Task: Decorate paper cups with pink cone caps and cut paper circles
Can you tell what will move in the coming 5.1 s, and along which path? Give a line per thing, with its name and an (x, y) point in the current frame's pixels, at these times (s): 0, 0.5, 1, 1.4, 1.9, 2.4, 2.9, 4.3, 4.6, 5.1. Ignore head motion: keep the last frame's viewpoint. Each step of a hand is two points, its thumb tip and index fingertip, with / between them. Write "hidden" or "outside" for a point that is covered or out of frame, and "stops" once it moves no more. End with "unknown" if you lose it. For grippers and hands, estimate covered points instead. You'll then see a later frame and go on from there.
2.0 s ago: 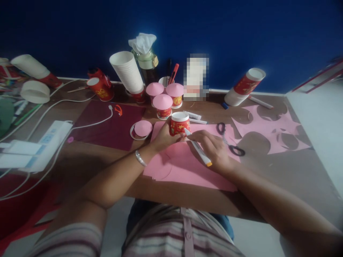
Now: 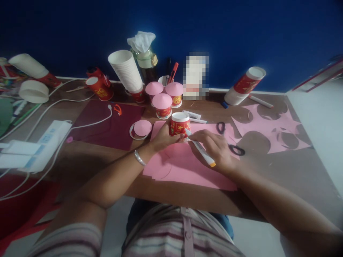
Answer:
red patterned paper cup: (181, 124) (180, 123) (179, 123) (176, 123) (181, 126) (183, 125) (180, 127) (179, 126) (178, 125) (160, 123)
white marker with orange end: (201, 148) (200, 150) (207, 138) (202, 134) (200, 139) (204, 138) (195, 144) (211, 148) (213, 146) (209, 141)
left hand: (188, 136)/(183, 120) (186, 134)/(182, 122) (185, 134)/(184, 123) (178, 128)/(180, 122) (185, 133)/(189, 126) (181, 131)/(185, 121) (185, 134)/(184, 125) (184, 135)/(186, 123) (184, 133)/(185, 122) (149, 118)/(173, 123)
right hand: (194, 143)/(189, 139) (192, 144)/(188, 142) (199, 136)/(195, 132) (191, 139)/(194, 129) (200, 139)/(190, 136) (201, 137)/(195, 135) (194, 145)/(188, 148) (201, 156)/(193, 134) (201, 148)/(198, 135) (198, 143)/(194, 136)

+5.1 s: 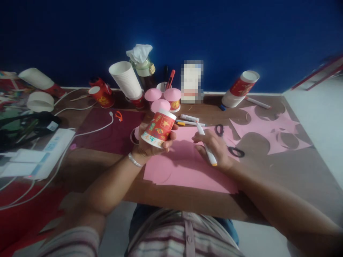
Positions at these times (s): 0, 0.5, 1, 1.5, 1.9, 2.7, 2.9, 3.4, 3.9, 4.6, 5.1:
red patterned paper cup: (159, 128) (173, 127) (180, 128) (183, 127) (182, 127) (173, 124) (176, 126) (180, 128) (180, 129) (178, 128) (177, 128)
white marker with orange end: (206, 144) (206, 145) (202, 153) (198, 157) (197, 161) (193, 172) (195, 159) (192, 152) (190, 152) (195, 150) (197, 148)
left hand: (148, 124)/(171, 128) (180, 133)/(179, 126) (187, 139)/(176, 124) (184, 135)/(174, 115) (182, 134)/(174, 113) (177, 131)/(167, 115) (182, 136)/(175, 124) (190, 141)/(178, 124) (189, 141)/(179, 128) (189, 140)/(181, 125) (190, 140)/(181, 125)
right hand: (196, 146)/(192, 140) (196, 149)/(191, 134) (193, 151)/(186, 141) (189, 151)/(185, 151) (189, 156)/(185, 156) (185, 171)/(182, 166) (187, 159)/(182, 152) (185, 151)/(180, 141) (184, 149)/(180, 142) (186, 147)/(183, 140) (189, 146)/(185, 137)

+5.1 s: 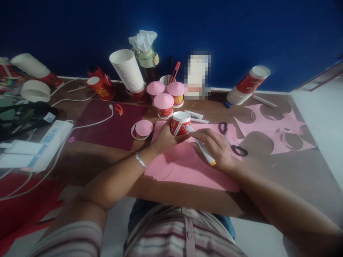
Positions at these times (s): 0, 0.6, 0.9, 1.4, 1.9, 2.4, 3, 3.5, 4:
white marker with orange end: (202, 146) (205, 145) (203, 146) (201, 150) (192, 150) (191, 149) (189, 151) (190, 151) (195, 148)
left hand: (194, 137)/(184, 121) (195, 135)/(184, 126) (194, 136)/(182, 123) (192, 136)/(181, 123) (189, 136)/(180, 124) (189, 137)/(180, 124) (190, 136)/(180, 127) (190, 135)/(180, 120) (191, 132)/(178, 125)
right hand: (193, 143)/(190, 134) (195, 140)/(191, 131) (194, 142)/(189, 134) (192, 147)/(189, 141) (188, 148)/(181, 137) (190, 146)/(181, 137) (186, 149)/(179, 139) (188, 147)/(181, 140) (187, 146)/(185, 136)

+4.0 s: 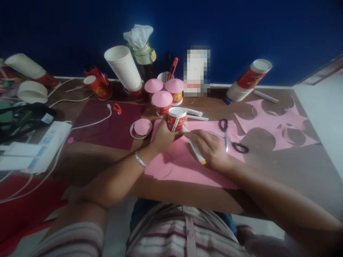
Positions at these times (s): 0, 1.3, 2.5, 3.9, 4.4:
left hand: (190, 130)/(177, 123) (189, 133)/(179, 122) (193, 132)/(180, 120) (194, 134)/(182, 120) (194, 136)/(180, 123)
right hand: (187, 144)/(184, 134) (187, 148)/(181, 143) (188, 145)/(182, 132) stops

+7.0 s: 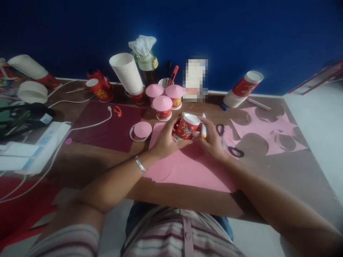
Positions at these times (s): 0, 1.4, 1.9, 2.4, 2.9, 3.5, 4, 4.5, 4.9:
red patterned paper cup: (186, 127) (183, 124) (190, 132) (189, 130) (190, 131) (188, 133) (182, 128) (182, 135) (181, 135)
white marker with orange end: (204, 127) (208, 124) (209, 123) (210, 124) (211, 123) (207, 126) (203, 122) (196, 121) (196, 123)
left hand: (193, 143)/(185, 119) (190, 141)/(182, 116) (192, 150)/(188, 119) (192, 148)/(186, 119) (194, 149)/(186, 118) (188, 145)/(188, 128) (192, 139)/(186, 125) (189, 145)/(185, 125) (190, 148)/(187, 127)
right hand: (192, 133)/(196, 119) (196, 132)/(200, 118) (198, 130)/(202, 117) (200, 129)/(203, 117) (200, 129)/(204, 116) (191, 141)/(199, 120) (191, 135)/(193, 121) (195, 134)/(188, 127) (202, 137)/(195, 132)

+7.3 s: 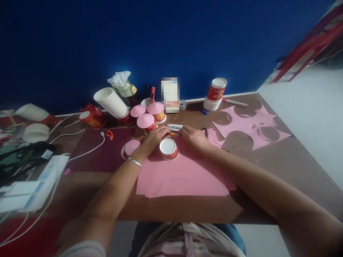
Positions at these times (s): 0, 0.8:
left hand: (170, 135)/(171, 136) (144, 148)/(151, 147)

